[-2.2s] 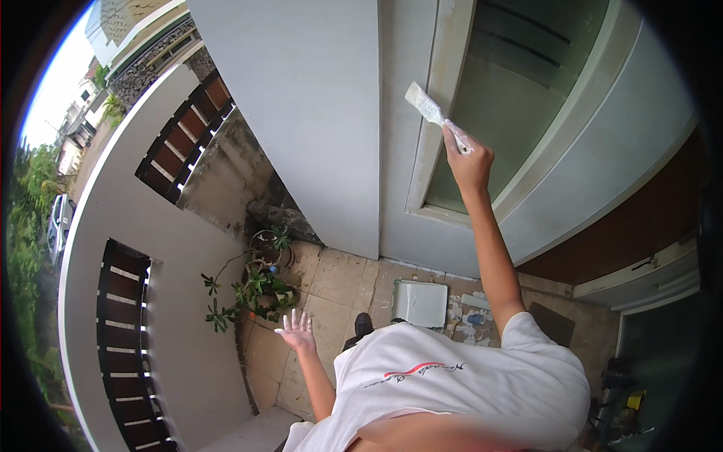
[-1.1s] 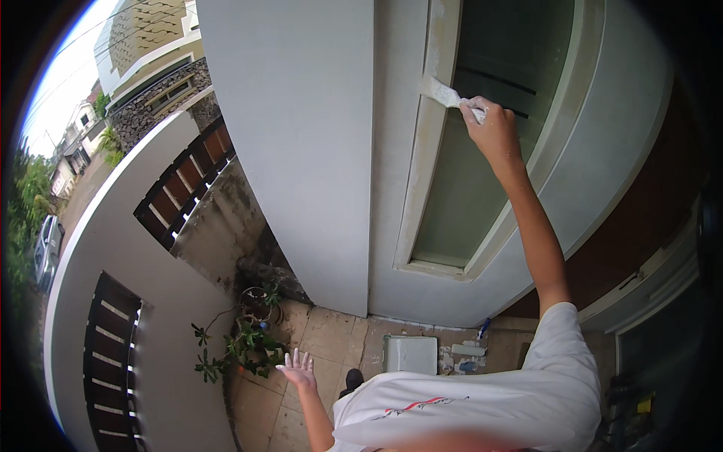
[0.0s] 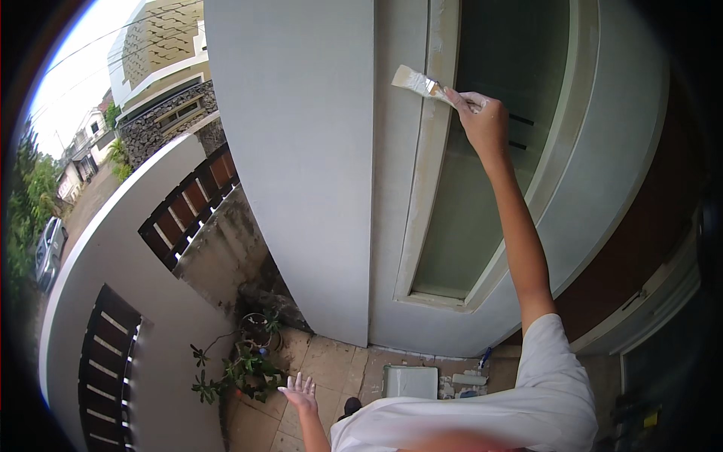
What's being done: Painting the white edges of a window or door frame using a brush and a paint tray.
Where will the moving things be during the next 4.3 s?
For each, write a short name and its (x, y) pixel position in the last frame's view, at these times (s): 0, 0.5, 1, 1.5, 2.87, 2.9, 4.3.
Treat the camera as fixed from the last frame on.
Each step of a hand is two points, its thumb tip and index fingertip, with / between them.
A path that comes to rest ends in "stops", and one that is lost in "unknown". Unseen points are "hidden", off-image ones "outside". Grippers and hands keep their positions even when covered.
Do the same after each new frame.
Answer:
white paint-covered brush: (434, 90) (447, 80) (455, 106) (344, 282) (449, 409) (448, 412) (414, 404)
left hand: (277, 387)/(289, 377) (288, 372)/(300, 364) (324, 293)/(344, 284) (486, 342)/(506, 342) (319, 423)/(326, 419) (328, 418)/(334, 415) (351, 407)/(359, 406)
right hand: (451, 94)/(457, 103) (474, 78)/(485, 93) (485, 107)/(490, 124) (337, 302)/(335, 306) (450, 416)/(454, 419) (448, 416)/(453, 418) (422, 405)/(421, 410)

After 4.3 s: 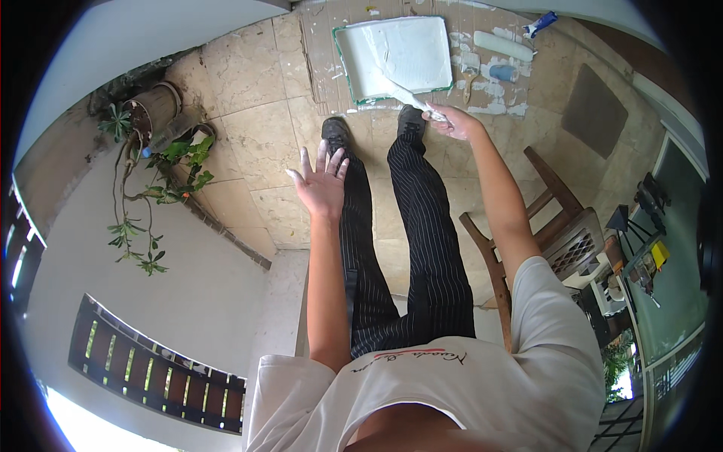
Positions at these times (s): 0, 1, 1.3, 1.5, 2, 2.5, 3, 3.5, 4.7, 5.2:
white paint-covered brush: (413, 102) (601, 182) (631, 201) (614, 206) (619, 186) hidden hidden hidden hidden hidden
left hand: (288, 169)/(306, 146) (239, 233)/(281, 141) (197, 280)/(206, 205) (207, 284)/(213, 217) unknown
right hand: (430, 104)/(428, 114) (615, 206)/(586, 220) (630, 227)/(599, 249) (620, 230)/(589, 251) (624, 218)/(593, 236) (695, 240)/(651, 178) unknown

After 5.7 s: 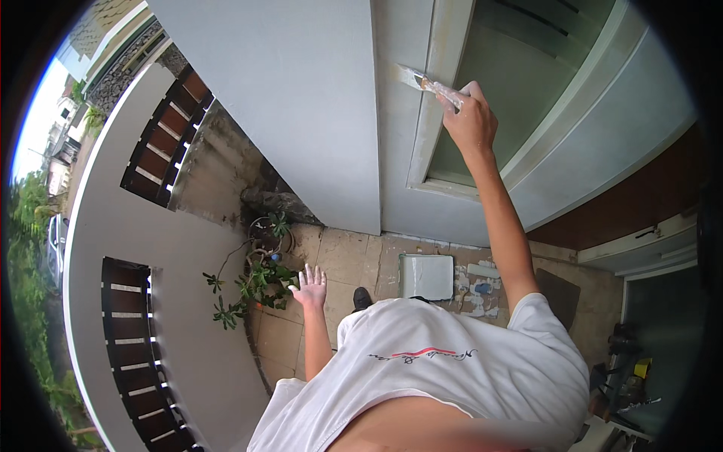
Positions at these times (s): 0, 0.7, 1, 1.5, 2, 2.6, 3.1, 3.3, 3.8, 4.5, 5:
white paint-covered brush: (428, 85) (439, 98) (424, 99) (430, 107) (437, 109) (446, 83) (472, 76) (460, 59) (429, 62) (437, 69) (437, 100)
left hand: (288, 286)/(300, 272) (287, 302)/(298, 287) unknown
right hand: (444, 101)/(448, 98) (457, 116)/(460, 113) (441, 117)/(439, 111) (443, 128)/(443, 122) (453, 129)/(454, 124) (465, 106)/(470, 98) (485, 95)/(490, 84) (479, 84)/(485, 71) (449, 79)/(453, 68) (454, 87)/(457, 76) (454, 117)/(455, 108)

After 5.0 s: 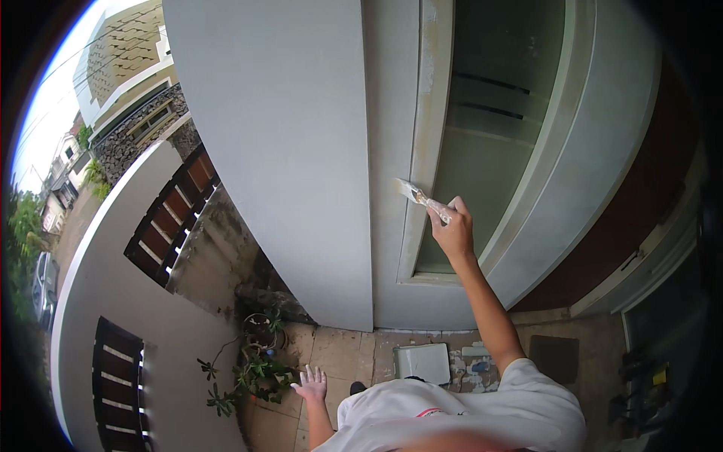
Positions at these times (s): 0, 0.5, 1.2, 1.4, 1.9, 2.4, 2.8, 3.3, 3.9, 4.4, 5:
white paint-covered brush: (420, 198) (415, 191) (437, 201) (413, 228) (431, 242) (421, 237) (403, 235) (401, 236) (418, 231) (418, 219) (401, 242)
left hand: (289, 384)/(301, 372) (274, 355)/(287, 343) (271, 365)/(285, 353) (270, 369)/(285, 359) (274, 371)/(288, 360) (269, 367)/(284, 355) (267, 368)/(282, 358) unknown
right hand: (435, 211)/(436, 202) (430, 203)/(434, 194) (446, 214)/(451, 209) (426, 238)/(430, 232) (441, 252)/(445, 247) (429, 249)/(431, 244) (412, 245)/(415, 241) (416, 247)/(418, 242) (427, 243)/(429, 238) (428, 230)/(432, 226) (409, 252)/(412, 248)

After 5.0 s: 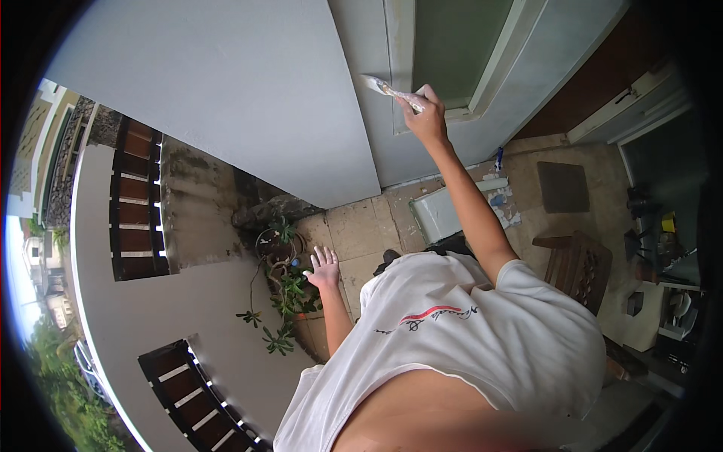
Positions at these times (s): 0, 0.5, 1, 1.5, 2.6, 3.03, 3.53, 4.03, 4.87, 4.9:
white paint-covered brush: (390, 92) (391, 92) (409, 90) (421, 77) (426, 86) (388, 93) (388, 100) (408, 104) (411, 82) (414, 83)
left hand: (302, 274)/(311, 255) (303, 291)/(311, 274) (303, 291)/(311, 274) (312, 286)/(320, 268) unknown
right hand: (404, 100)/(405, 94) (410, 102)/(412, 97) (424, 99)/(426, 95) (435, 89)/(437, 84) (440, 95)/(441, 90) (403, 103)/(404, 99) (405, 107)/(406, 102) (423, 113)/(423, 109) (420, 91)/(422, 86) (424, 92)/(426, 87)

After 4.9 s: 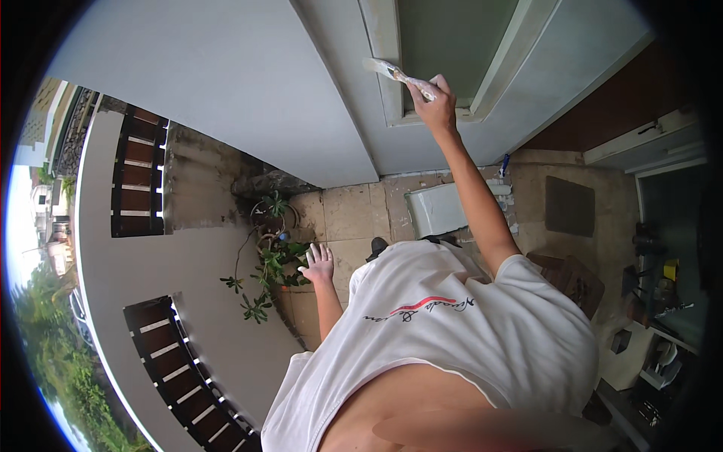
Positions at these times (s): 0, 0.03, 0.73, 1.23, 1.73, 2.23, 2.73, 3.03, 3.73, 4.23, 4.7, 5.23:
white paint-covered brush: (401, 77) (404, 78) (391, 89) (441, 166) (484, 242) (462, 225) (462, 228) (461, 225) (454, 230) (460, 222) (476, 210) (508, 178)
left hand: (296, 268)/(306, 251) (296, 269)/(306, 252) (296, 273)/(305, 256) (295, 265)/(308, 251) (321, 243)/(336, 238) (393, 266)/(402, 271) (390, 263)/(398, 267) (389, 266)/(398, 270) (386, 263)/(395, 267) (387, 248)/(397, 249) (360, 244)/(372, 239) (386, 193)/(402, 177)
right hand: (409, 87)/(412, 82) (413, 89)/(416, 84) (403, 101)/(404, 96) (453, 167)/(455, 171) (487, 245)/(483, 254) (461, 230)/(462, 231) (460, 231)/(460, 234) (460, 229)/(459, 232) (457, 234)/(454, 240) (469, 227)/(467, 232) (488, 218)/(482, 222) (517, 196)/(515, 192)

